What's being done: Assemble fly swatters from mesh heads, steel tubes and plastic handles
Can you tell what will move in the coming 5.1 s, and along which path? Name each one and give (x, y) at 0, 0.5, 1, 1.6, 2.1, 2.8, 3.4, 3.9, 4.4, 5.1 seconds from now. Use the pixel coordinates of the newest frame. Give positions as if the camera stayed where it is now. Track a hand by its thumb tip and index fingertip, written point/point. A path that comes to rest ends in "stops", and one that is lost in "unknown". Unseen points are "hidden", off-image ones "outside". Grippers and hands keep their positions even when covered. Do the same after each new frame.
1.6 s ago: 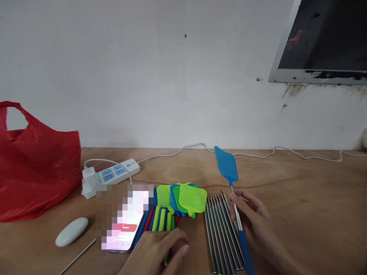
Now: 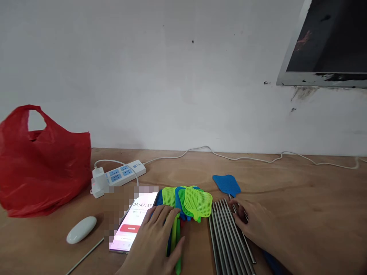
lime green plastic handle: (174, 241) (174, 241) (173, 238) (184, 248) (183, 239) (182, 242) (179, 259) (179, 261) (180, 257) (178, 255)
steel tube: (241, 229) (241, 229) (245, 229) (236, 227) (220, 214) (215, 226) (208, 238) (212, 236) (214, 226) (209, 221)
left hand: (179, 235)/(184, 214) (171, 227)/(175, 205) (166, 231)/(176, 211) (186, 242)/(189, 245) (188, 236)/(194, 250) (191, 241)/(192, 251) (193, 255)/(188, 265) (195, 256)/outside (193, 252)/(182, 273) (191, 245)/(181, 267)
right hand: (239, 215)/(231, 209) (239, 216)/(230, 209) (241, 216)/(231, 203) (236, 201)/(233, 201) (239, 198)/(230, 202) (226, 220)/(225, 220) (221, 228)/(220, 228) (230, 221)/(230, 223) (237, 207)/(235, 201) (238, 208)/(232, 196)

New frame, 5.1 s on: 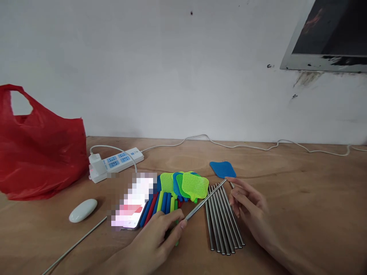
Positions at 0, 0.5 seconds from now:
steel tube: (204, 201) (195, 208)
right hand: (232, 189)/(226, 180) (219, 211)/(207, 195)

